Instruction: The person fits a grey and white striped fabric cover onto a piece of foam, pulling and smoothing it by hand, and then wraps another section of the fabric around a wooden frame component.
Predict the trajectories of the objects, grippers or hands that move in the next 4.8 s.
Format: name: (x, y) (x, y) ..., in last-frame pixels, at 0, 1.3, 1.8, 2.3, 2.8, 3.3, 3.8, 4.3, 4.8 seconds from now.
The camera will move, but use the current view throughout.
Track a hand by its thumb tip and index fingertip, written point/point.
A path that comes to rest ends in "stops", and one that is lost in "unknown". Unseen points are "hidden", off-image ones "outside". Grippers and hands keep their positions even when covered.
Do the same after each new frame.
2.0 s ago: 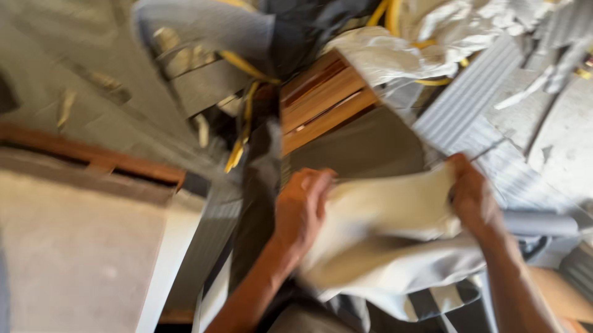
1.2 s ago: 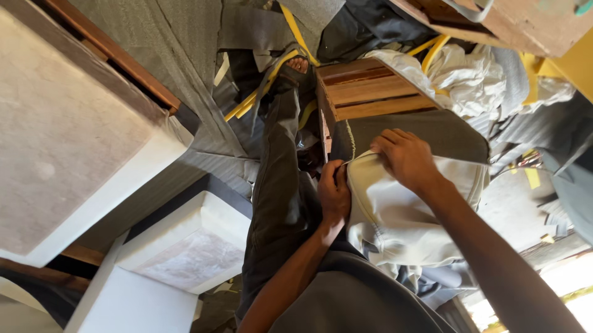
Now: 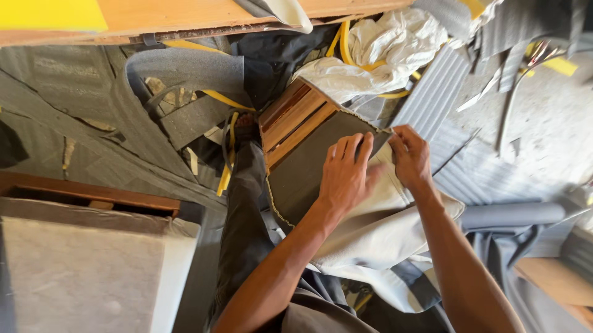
grey and white striped fabric cover: (375, 213) (359, 214) (353, 208) (342, 205) (350, 203) (358, 205) (366, 199) (389, 194) (412, 196)
left hand: (377, 168)/(368, 135) (267, 178)/(267, 176) (267, 177)/(279, 183) (260, 158)/(263, 166) (346, 114)/(337, 115) (344, 102)/(339, 111) (342, 94)/(336, 96) (404, 159)/(405, 150) (409, 153)/(414, 155)
right hand: (389, 135)/(385, 131) (333, 168)/(331, 155) (268, 171)/(287, 168) (268, 152)/(278, 149) (356, 111)/(356, 121) (349, 103)/(358, 124) (345, 91)/(352, 104) (404, 174)/(405, 159) (406, 186)/(408, 165)

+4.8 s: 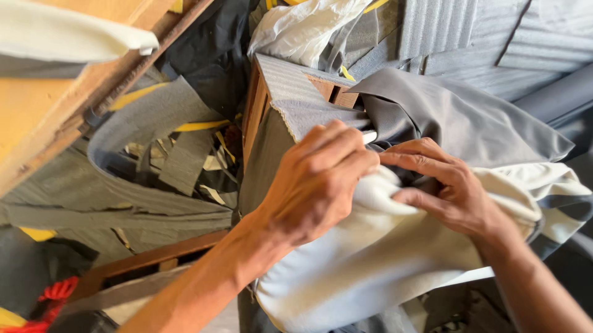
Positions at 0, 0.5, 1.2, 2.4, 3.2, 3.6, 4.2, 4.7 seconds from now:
grey and white striped fabric cover: (398, 227) (401, 209) (363, 199) (300, 237) (273, 272) (259, 270) (247, 274) (235, 269)
left hand: (361, 168)/(370, 167) (356, 169)/(359, 147) (315, 133)/(320, 115) (284, 175)/(269, 165) (235, 302)/(226, 291) (223, 280)/(221, 275) (265, 309)/(267, 298) (256, 319)/(255, 304)
right hand: (394, 195)/(386, 159) (428, 154)/(420, 142) (376, 145)/(388, 131) (316, 210)/(313, 194) outside (271, 326)/(267, 326) (247, 307)/(235, 298) (245, 308)/(234, 294)

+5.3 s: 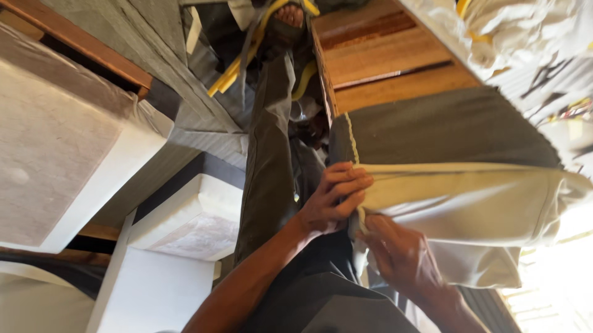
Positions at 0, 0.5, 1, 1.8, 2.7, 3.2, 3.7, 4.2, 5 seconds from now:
grey and white striped fabric cover: (449, 190) (443, 170) (442, 170) (454, 173) (537, 207) (556, 216) (528, 216) (480, 207) (489, 205)
left hand: (363, 206)/(365, 198) (365, 152)/(365, 154) (386, 118)/(382, 132) (408, 200)/(424, 169) (530, 173)/(553, 164) (570, 136)/(556, 123) (583, 139)/(534, 124) (528, 64)/(484, 78) (434, 141)/(434, 140)
right hand: (368, 241)/(368, 225) (362, 234)/(372, 221) (367, 212)/(367, 198) (446, 205)/(449, 169) (579, 172)/(588, 162) outside (535, 236)/(537, 226) (564, 238)/(583, 225) (408, 228)/(429, 214)

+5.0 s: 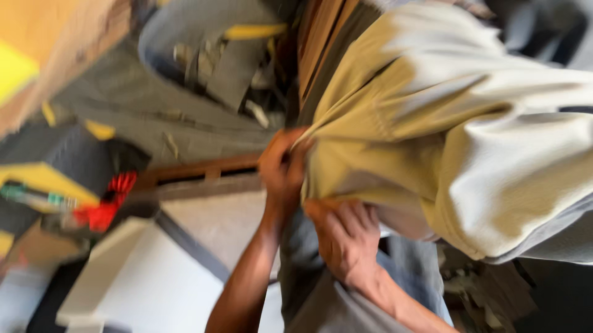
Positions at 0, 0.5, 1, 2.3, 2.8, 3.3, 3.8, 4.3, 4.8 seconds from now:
grey and white striped fabric cover: (445, 139) (417, 137) (407, 149) (402, 140) (378, 148) (395, 148) (395, 141) (411, 133) (440, 142)
left hand: (304, 144)/(309, 140) (306, 186)/(299, 176) (289, 143)/(290, 139) (280, 103)/(285, 107) (312, 231)/(314, 220) (298, 180)/(295, 164) (282, 137)/(291, 146) (287, 121)/(289, 125) (402, 12)/(380, 6)
right hand: (322, 230)/(314, 217) (342, 228)/(350, 219) (304, 238)/(297, 234) (394, 260)/(440, 258) (429, 233)/(404, 209) (335, 228)/(331, 217) (331, 237)/(307, 230) (440, 186)/(438, 114) (414, 23)/(433, 28)

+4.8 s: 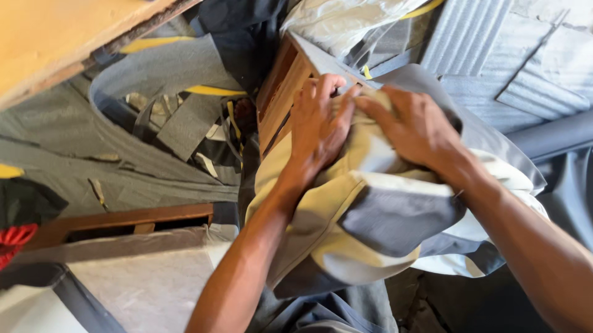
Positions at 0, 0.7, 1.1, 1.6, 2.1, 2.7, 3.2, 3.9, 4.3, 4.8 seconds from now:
grey and white striped fabric cover: (389, 194) (389, 182) (434, 172) (446, 181) (539, 216) (490, 214) (431, 167) (507, 221) (486, 212) (478, 211)
left hand: (361, 96)/(344, 89) (317, 51)/(312, 62) (432, 191)/(420, 156) (418, 235)/(440, 201) (512, 253)/(538, 248) (534, 183)/(535, 185) (525, 160)/(513, 150) (542, 192)/(526, 183) (528, 181)/(519, 175) (519, 170)/(516, 168)
right hand: (369, 105)/(380, 109) (344, 73)/(348, 76) (491, 155)/(506, 130) (423, 200)/(442, 177) (500, 250)/(499, 245) (452, 227)/(445, 219) (417, 192)/(408, 186) (470, 233)/(470, 229) (450, 227)/(445, 224) (456, 221)/(442, 219)

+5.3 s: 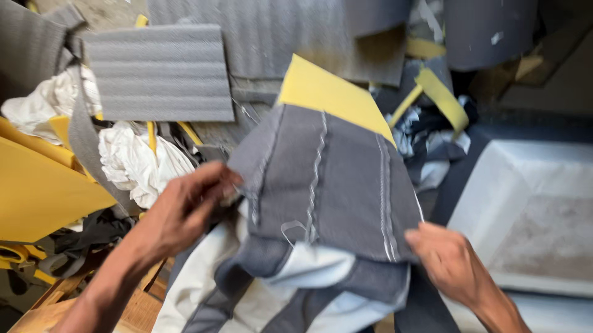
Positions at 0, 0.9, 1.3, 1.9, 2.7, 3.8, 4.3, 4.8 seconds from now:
grey and white striped fabric cover: (310, 227) (294, 214) (297, 188) (304, 198) (291, 191) (300, 185) (323, 188) (325, 197)
left hand: (223, 187)/(233, 184) (268, 96)/(263, 118) (268, 72)/(271, 97) (320, 87)/(312, 74) (379, 113)/(369, 114) (377, 260)/(367, 227) (389, 258)/(389, 247) (378, 252)/(379, 239)
right hand: (416, 232)/(418, 241) (287, 82)/(306, 99) (293, 64)/(307, 86) (398, 108)/(390, 119) (366, 139)/(364, 138) (364, 208)/(355, 192) (372, 268)/(377, 246) (385, 263)/(389, 258)

